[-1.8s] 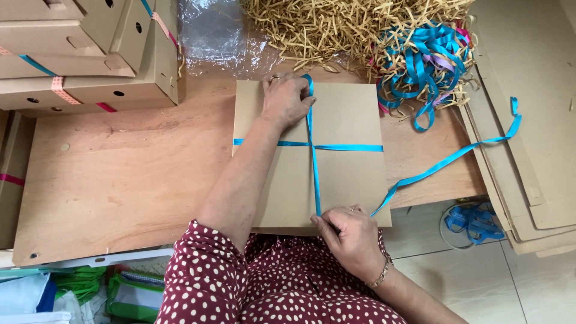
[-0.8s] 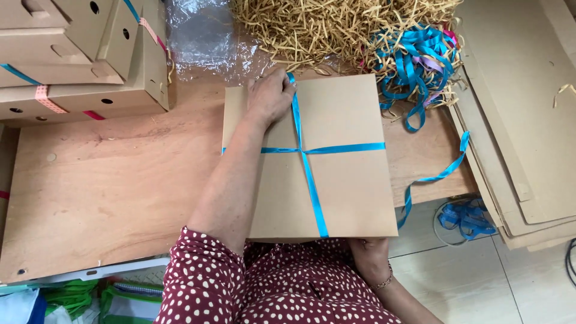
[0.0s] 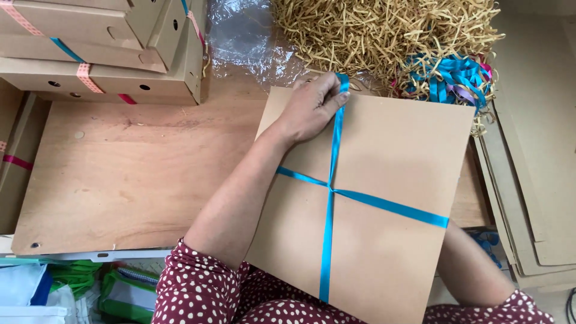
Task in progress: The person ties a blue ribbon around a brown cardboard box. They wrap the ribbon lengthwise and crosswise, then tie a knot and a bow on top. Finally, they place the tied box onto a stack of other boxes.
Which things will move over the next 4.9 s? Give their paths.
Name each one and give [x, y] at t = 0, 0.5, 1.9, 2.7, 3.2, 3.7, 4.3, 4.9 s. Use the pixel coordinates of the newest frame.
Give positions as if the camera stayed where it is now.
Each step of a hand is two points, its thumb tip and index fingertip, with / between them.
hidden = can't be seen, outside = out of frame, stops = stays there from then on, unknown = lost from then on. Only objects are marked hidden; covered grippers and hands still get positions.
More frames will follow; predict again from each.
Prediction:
brown cardboard box: [351, 193] [352, 192] [337, 197] [331, 199] [349, 200] [333, 168] [341, 176] [342, 175]
blue satin ribbon: [331, 188] [334, 191] [332, 198] [338, 195] [349, 183] [322, 161] [320, 161] [313, 163]
left hand: [346, 98]/[336, 99] [353, 100]/[341, 103] [358, 134]/[351, 130] [362, 167]/[344, 138] [275, 223]/[245, 196] [242, 128]/[213, 124] [286, 193]/[280, 188] [260, 210]/[263, 190]
right hand: [385, 140]/[377, 140] [432, 74]/[418, 62] [362, 128]/[353, 126] [346, 143]/[343, 154] [369, 135]/[360, 142] [355, 134]/[348, 143] [351, 131]/[346, 146] [341, 136]/[341, 154]

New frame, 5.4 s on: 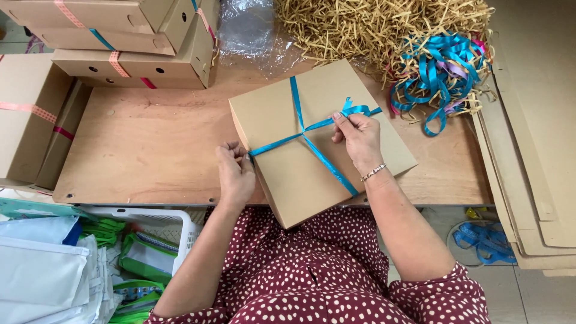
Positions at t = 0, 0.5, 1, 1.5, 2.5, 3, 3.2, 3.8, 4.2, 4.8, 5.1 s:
blue satin ribbon: [303, 132] [307, 127] [331, 125] [337, 126] [344, 134] [342, 124] [342, 125] [337, 133] [331, 132] [332, 131] [338, 126]
left hand: [245, 157]/[235, 143] [288, 130]/[290, 120] [323, 127]/[321, 135] [337, 118]/[333, 133] [353, 118]/[356, 120] [342, 121]/[346, 112] [338, 124]/[343, 125] [336, 123]/[342, 123] [335, 131]/[334, 137] [334, 127]/[336, 137] [338, 124]/[342, 125]
right hand: [335, 113]/[335, 129] [335, 115]/[338, 138] [339, 116]/[336, 123] [331, 130]/[339, 135] [357, 121]/[359, 113] [362, 111]/[362, 113] [358, 114]/[358, 114] [340, 126]/[338, 115] [312, 111]/[308, 103] [318, 110]/[314, 103] [356, 118]/[343, 110]

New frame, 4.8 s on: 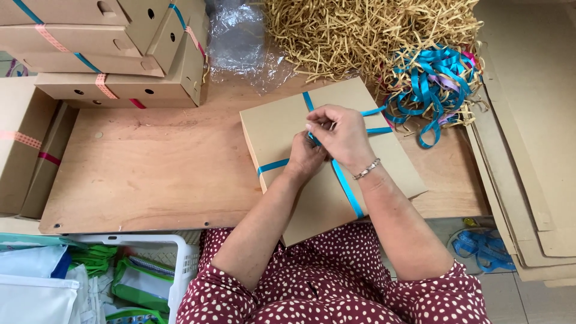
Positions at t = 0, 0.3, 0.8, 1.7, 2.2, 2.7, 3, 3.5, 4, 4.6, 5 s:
left hand: [329, 140]/[331, 150] [333, 139]/[336, 139] [331, 143]/[332, 140] [319, 140]/[318, 140] stops
right hand: [311, 126]/[307, 119] [350, 132]/[337, 124] [353, 136]/[350, 133] [337, 166]/[339, 169] [319, 173]/[316, 173] [315, 176]/[316, 178] [306, 180]/[317, 181] [319, 163]/[326, 142] [329, 145]/[331, 142] [325, 147]/[321, 137] [332, 137]/[324, 133]

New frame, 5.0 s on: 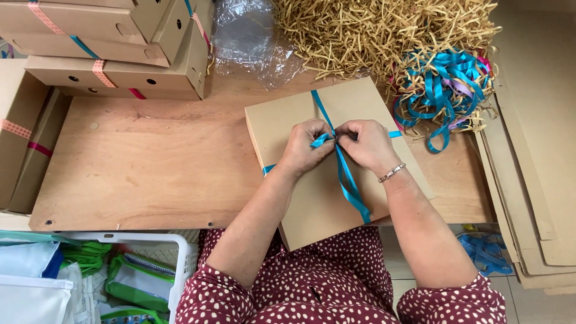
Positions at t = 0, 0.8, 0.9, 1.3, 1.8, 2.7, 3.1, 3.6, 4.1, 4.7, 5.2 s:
right hand: [344, 138]/[335, 133] [348, 137]/[337, 131] [348, 141]/[333, 134] [343, 144]/[334, 135] [340, 136]/[337, 127] [347, 141]/[337, 137] [339, 130]/[335, 123] [341, 135]/[342, 141] [340, 129]/[342, 129] [352, 123]/[353, 113] [351, 133]/[363, 143]

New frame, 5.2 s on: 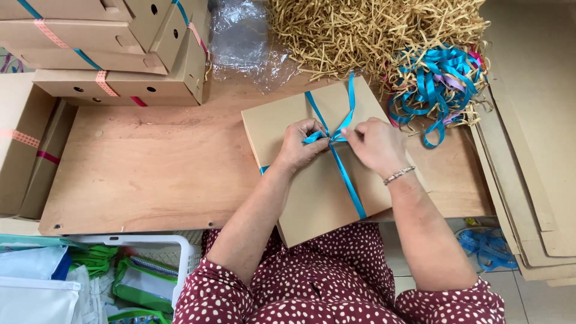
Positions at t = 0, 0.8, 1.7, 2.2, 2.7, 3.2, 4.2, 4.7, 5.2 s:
left hand: [330, 144]/[327, 138] [319, 144]/[316, 144] [312, 136]/[311, 139] [290, 129]/[284, 112] [321, 144]/[320, 144] [323, 147]/[320, 147] [325, 149]/[330, 145] [324, 147]/[328, 142] [320, 151]/[330, 142]
right hand: [345, 131]/[357, 141] [343, 135]/[347, 137] [337, 135]/[335, 139] [331, 138]/[330, 141] [333, 137]/[332, 140] [332, 138]/[333, 140] [332, 141]/[332, 141] [333, 146]/[329, 142] [327, 145]/[325, 142]

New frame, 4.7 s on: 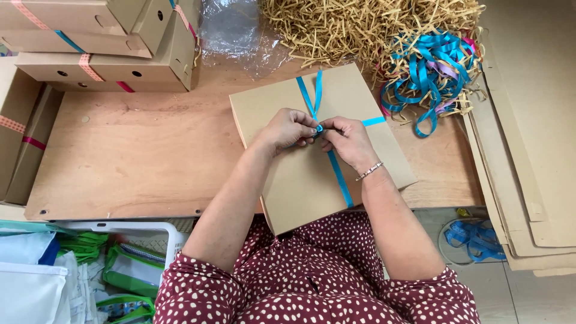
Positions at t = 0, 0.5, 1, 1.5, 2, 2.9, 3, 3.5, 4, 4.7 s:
left hand: [314, 134]/[318, 128] [310, 137]/[320, 129] [315, 124]/[312, 112] [313, 136]/[316, 128] [302, 129]/[315, 121] [313, 190]/[321, 177] [321, 165]/[324, 158] [313, 136]/[323, 128] [311, 133]/[318, 132] [316, 133]/[316, 132]

